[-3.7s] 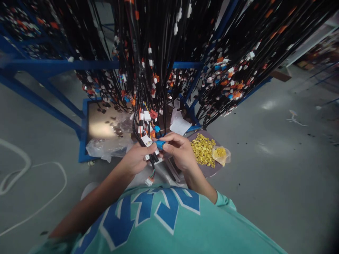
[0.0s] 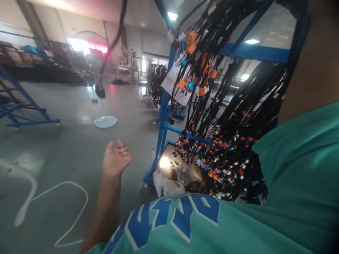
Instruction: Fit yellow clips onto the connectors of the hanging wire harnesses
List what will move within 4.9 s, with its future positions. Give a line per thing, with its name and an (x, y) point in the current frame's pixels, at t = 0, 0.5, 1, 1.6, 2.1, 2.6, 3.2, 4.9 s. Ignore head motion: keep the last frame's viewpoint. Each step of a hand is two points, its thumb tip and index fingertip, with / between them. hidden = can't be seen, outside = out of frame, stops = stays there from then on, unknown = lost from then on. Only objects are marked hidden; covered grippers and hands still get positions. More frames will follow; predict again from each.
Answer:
left hand: (113, 144)/(118, 142) (121, 155)/(121, 155) (146, 153)/(146, 152) (194, 193)/(194, 191) (214, 211)/(216, 208) (220, 217)/(224, 215) (217, 219)/(221, 216) (235, 153)/(232, 147)

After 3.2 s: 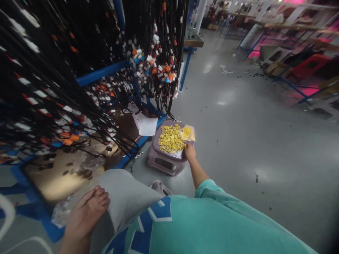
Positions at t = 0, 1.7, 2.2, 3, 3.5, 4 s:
black wire harness with blue and orange connectors: hidden (57, 141) (53, 178) (53, 197) (52, 218) (54, 227)
left hand: (99, 193)/(95, 188) (4, 108)/outside outside outside outside (42, 226)/(63, 205)
right hand: (183, 146)/(185, 146) (184, 153)/(185, 153) (179, 153)/(180, 152) (12, 164)/(28, 160) outside/(11, 187) (11, 181)/(14, 176)

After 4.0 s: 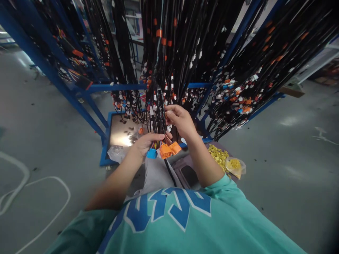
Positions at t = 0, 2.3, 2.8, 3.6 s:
black wire harness with blue and orange connectors: (163, 143) (173, 139) (176, 139) (176, 139)
right hand: (166, 112)/(165, 111) (183, 138)/(181, 135) (187, 132)/(182, 135) (180, 144)/(178, 132)

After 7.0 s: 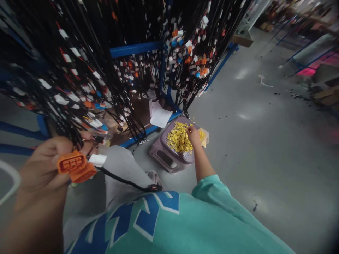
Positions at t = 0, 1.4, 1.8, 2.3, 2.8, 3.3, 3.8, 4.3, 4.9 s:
black wire harness with blue and orange connectors: (79, 164) (51, 190) (53, 190) (42, 199) (47, 197) (47, 198) (42, 200) (57, 183) (61, 176)
small yellow clip: hidden (58, 179) (65, 178) (49, 193) (61, 181) (53, 190) (55, 185) (57, 160) (59, 154)
left hand: (77, 153)/(62, 159) (61, 193)/(74, 162) (20, 197)/(80, 173) (27, 188)/(80, 174) (15, 188)/(79, 177) (29, 192)/(85, 179) (21, 192)/(80, 182) (20, 162)/(76, 167) (55, 187)/(79, 164)
right hand: (186, 130)/(186, 130) (72, 180)/(54, 184) (72, 174)/(54, 179) (52, 186)/(38, 191) (53, 182)/(48, 172) (32, 199)/(53, 174) (33, 203)/(51, 172) (59, 169)/(72, 149) (66, 185)/(78, 159)

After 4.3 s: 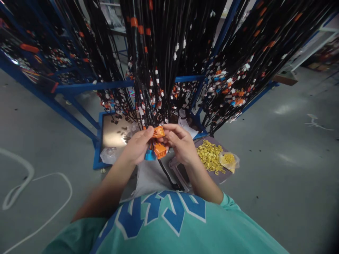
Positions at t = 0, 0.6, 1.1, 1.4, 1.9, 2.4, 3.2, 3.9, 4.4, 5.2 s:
black wire harness with blue and orange connectors: (156, 143) (155, 142) (160, 139) (161, 134) (166, 132) (165, 133) (159, 136) (159, 137) (157, 139) (154, 139)
small yellow clip: (160, 131) (158, 129) (155, 130) (156, 127) (161, 125) (160, 126) (152, 127) (154, 128) (152, 130) (150, 129)
small yellow clip: hidden hidden hidden hidden hidden hidden hidden (205, 147) (182, 142) (172, 141)
left hand: (155, 126)/(160, 140) (161, 144)/(160, 139) (164, 139)/(164, 135) (165, 133)/(164, 130) (171, 131)/(168, 129) (169, 132)/(169, 130) (162, 133)/(164, 133) (163, 138)/(166, 135) (161, 140)/(162, 134) (159, 139)/(160, 133)
right hand: (166, 135)/(162, 129) (157, 147)/(161, 137) (185, 141)/(185, 130) (231, 152)/(230, 151) unknown

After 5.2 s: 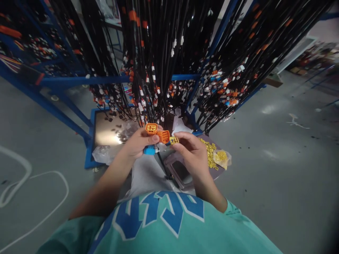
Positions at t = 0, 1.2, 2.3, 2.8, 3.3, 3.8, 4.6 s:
black wire harness with blue and orange connectors: (156, 138) (161, 142) (161, 131) (165, 137) (166, 135) (170, 133) (175, 133)
small yellow clip: (151, 128) (159, 131) (153, 115) (166, 124) (174, 122) (175, 120) hidden
small yellow clip: (174, 140) (171, 143) hidden (176, 133) hidden hidden hidden
left hand: (161, 138)/(161, 132) (170, 142)/(166, 140) (166, 120)/(165, 121) (166, 142)/(164, 139) (154, 138)/(155, 134) (164, 134)/(166, 131) (175, 126)/(169, 129)
right hand: (173, 144)/(174, 136) (168, 143)/(169, 137) (164, 148)/(162, 132) (167, 145)/(165, 136) (172, 146)/(170, 135) (175, 143)/(169, 137) (208, 142)/(205, 138)

